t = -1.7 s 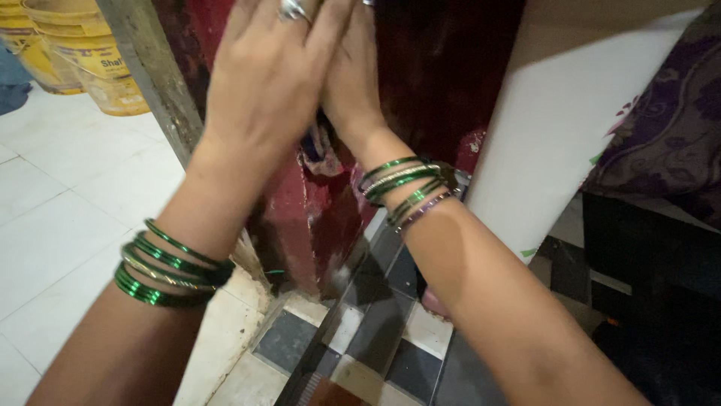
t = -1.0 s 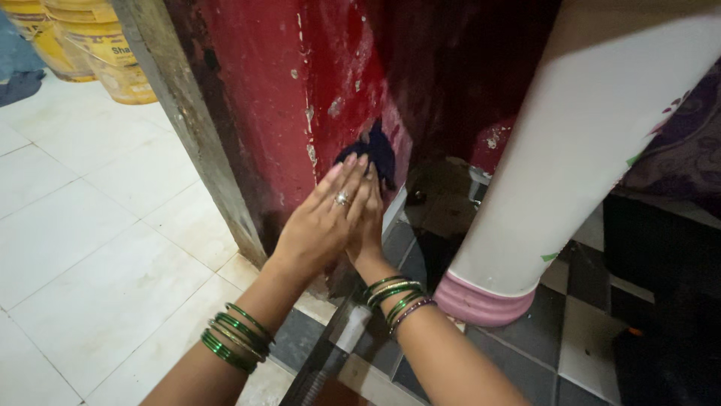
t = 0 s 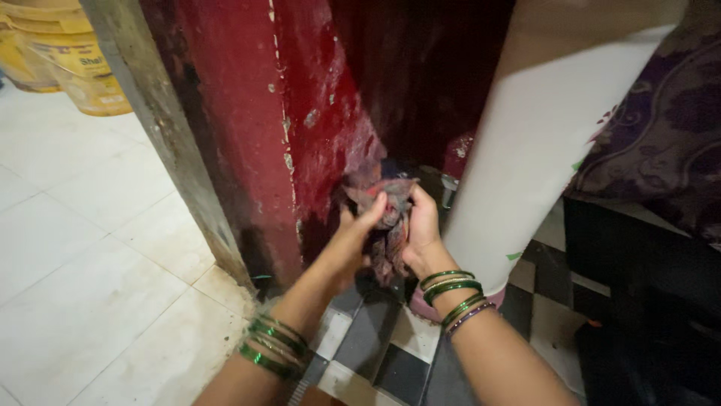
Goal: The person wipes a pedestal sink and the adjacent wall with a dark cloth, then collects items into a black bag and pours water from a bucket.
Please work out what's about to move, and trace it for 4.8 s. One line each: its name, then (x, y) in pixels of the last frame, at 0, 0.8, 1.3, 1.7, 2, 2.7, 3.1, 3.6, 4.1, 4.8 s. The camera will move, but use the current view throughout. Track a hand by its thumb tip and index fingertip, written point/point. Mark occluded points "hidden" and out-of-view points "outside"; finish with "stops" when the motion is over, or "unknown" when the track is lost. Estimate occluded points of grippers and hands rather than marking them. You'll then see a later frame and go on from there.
dark navy and brown cloth: (386, 217) (403, 80) (370, 50) (376, 52) (387, 32) (399, 145) (355, 209) (363, 79) (372, 90) (379, 153)
left hand: (382, 200)/(346, 195) (408, 93)/(400, 74) (372, 92)/(367, 47) (368, 99)/(371, 70) (369, 109)/(374, 78) (376, 122)/(395, 76) (360, 130)/(369, 96) (362, 123)/(371, 89) (363, 142)/(366, 105) (360, 177)/(360, 158)
right hand: (410, 183)/(387, 187) (386, 144)/(411, 106) (318, 126)/(360, 87) (321, 127)/(345, 100) (323, 101)/(331, 68) (358, 135)/(374, 119) (348, 200)/(362, 198) (339, 134)/(349, 109) (348, 114)/(365, 90) (350, 146)/(371, 124)

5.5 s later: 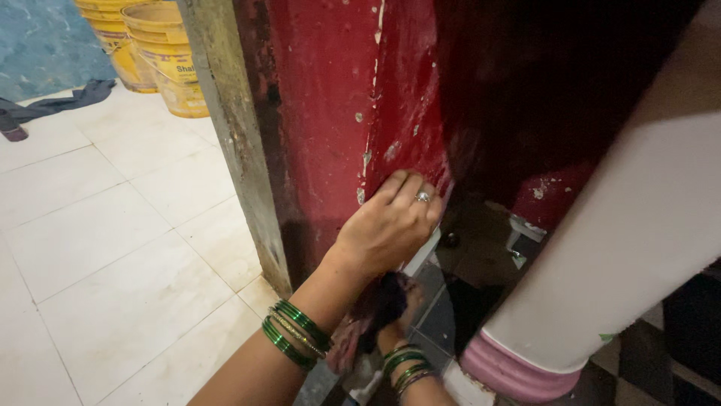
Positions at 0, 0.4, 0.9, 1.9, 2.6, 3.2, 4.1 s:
dark navy and brown cloth: (374, 312) (462, 193) (443, 160) (437, 207) (430, 225) (444, 191) (440, 187)
left hand: (430, 217)/(429, 195) (429, 219)/(424, 203) (426, 234)/(423, 218) (429, 235)/(429, 216) (421, 232)/(416, 210) (422, 226)/(423, 194) (428, 269)/(456, 238)
right hand: (388, 279)/(395, 279) (466, 164)/(473, 166) (437, 126)/(447, 113) (410, 191)/(416, 187) (419, 226)/(405, 207) (409, 201)/(436, 179) (446, 187)/(446, 180)

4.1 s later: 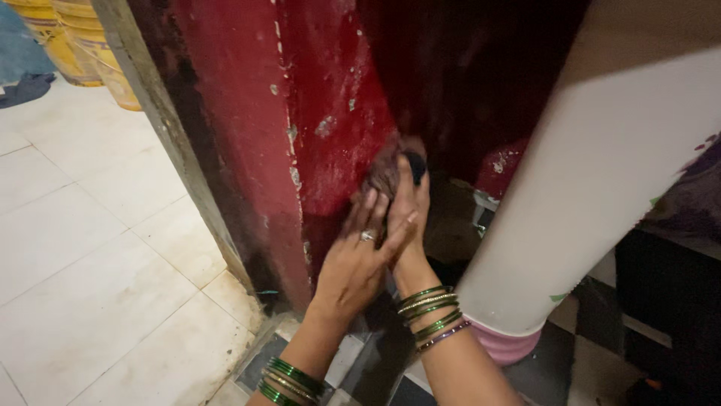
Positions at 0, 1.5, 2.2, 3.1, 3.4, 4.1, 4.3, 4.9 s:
dark navy and brown cloth: (397, 168) (376, 191) (377, 208) (395, 146) (401, 166) (379, 215) (378, 202) (411, 148)
left hand: (386, 251)/(410, 219) (346, 278)/(349, 245) (357, 279)/(366, 233) (364, 229)/(379, 183) (379, 238)/(390, 188) (368, 286)/(381, 246) (375, 303)/(375, 257) (408, 236)/(392, 164)
right hand: (404, 168)/(406, 161) (350, 204)/(371, 177) (368, 212)/(382, 194) (380, 155)/(376, 152) (389, 173)/(395, 157) (373, 225)/(385, 206) (364, 229)/(363, 198) (399, 143)/(410, 122)

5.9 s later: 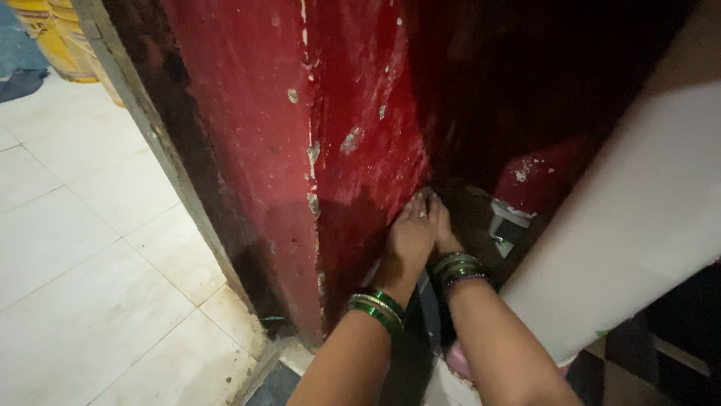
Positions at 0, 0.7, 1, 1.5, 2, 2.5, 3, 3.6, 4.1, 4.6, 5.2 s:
dark navy and brown cloth: (428, 194) (400, 245) (390, 256) (372, 287) (369, 299) (408, 302) (402, 305) (423, 259) (408, 225) (393, 259) (376, 305)
left hand: (429, 222)/(430, 192) (393, 275)/(397, 247) (382, 296)/(384, 268) (361, 333)/(361, 327) (355, 345)/(358, 329) (395, 308)/(364, 268) (383, 295)/(374, 276) (407, 320)/(413, 276) (395, 289)/(398, 239) (383, 336)/(377, 297) (368, 361)/(363, 318)
right hand: (431, 190)/(417, 195) (404, 247)/(396, 249) (387, 264)/(377, 267) (372, 284)/(371, 278) (359, 306)/(355, 304) (431, 272)/(418, 275) (422, 281)/(432, 243) (430, 257)/(449, 234) (400, 234)/(419, 211) (381, 276)/(398, 242) (361, 318)/(369, 301)

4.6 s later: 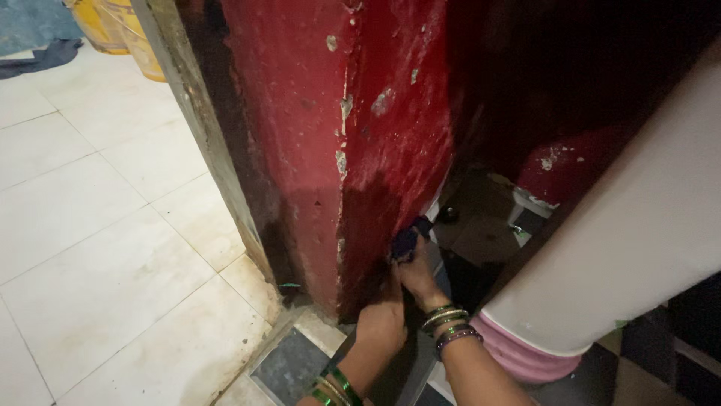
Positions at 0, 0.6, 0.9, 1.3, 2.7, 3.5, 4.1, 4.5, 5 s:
dark navy and brown cloth: (408, 241) (389, 283) (386, 277) (390, 270) (400, 272) (378, 292) (428, 230) (420, 235) (389, 279)
left hand: (394, 314)/(390, 277) (381, 335)/(377, 293) (371, 334)/(376, 303) (380, 310)/(380, 306) (393, 304)/(395, 290) (379, 323)/(379, 315) (416, 253)/(413, 243) (411, 258)/(409, 255) (387, 318)/(386, 319)
right hand: (394, 258)/(413, 226) (374, 296)/(382, 281) (366, 294)/(363, 286) (378, 276)/(397, 250) (407, 276)/(390, 278) (371, 309)/(378, 301) (413, 241)/(445, 224) (404, 250)/(411, 233) (408, 281)/(388, 276)

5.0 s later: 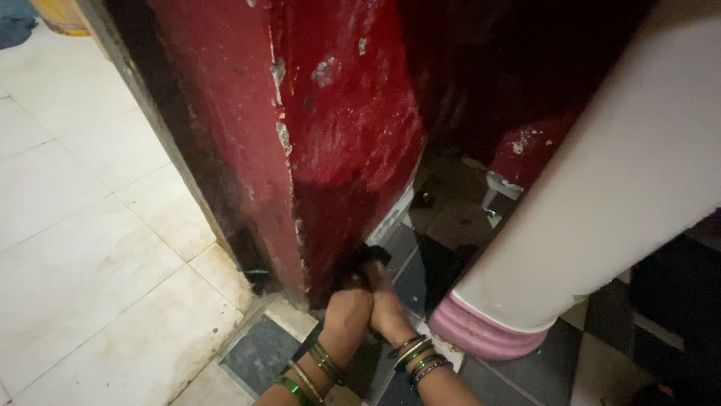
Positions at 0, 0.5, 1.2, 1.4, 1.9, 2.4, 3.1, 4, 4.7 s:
dark navy and brown cloth: (363, 265) (356, 280) (372, 285) (373, 289) (374, 279) (387, 263) (409, 245) (406, 288) (405, 265)
left hand: (362, 303)/(361, 304) (355, 328)/(353, 302) (369, 323)/(350, 296) (362, 346)/(349, 303) (382, 342)/(374, 297) (400, 325)/(402, 295) (421, 258)/(406, 245) (379, 338)/(401, 323) (427, 300)/(435, 292)
right hand: (381, 266)/(362, 262) (374, 310)/(365, 284) (363, 314)/(370, 286) (372, 337)/(362, 309) (369, 327)/(377, 286) (389, 306)/(383, 262) (397, 282)/(403, 256) (366, 335)/(392, 302) (380, 313)/(393, 293)

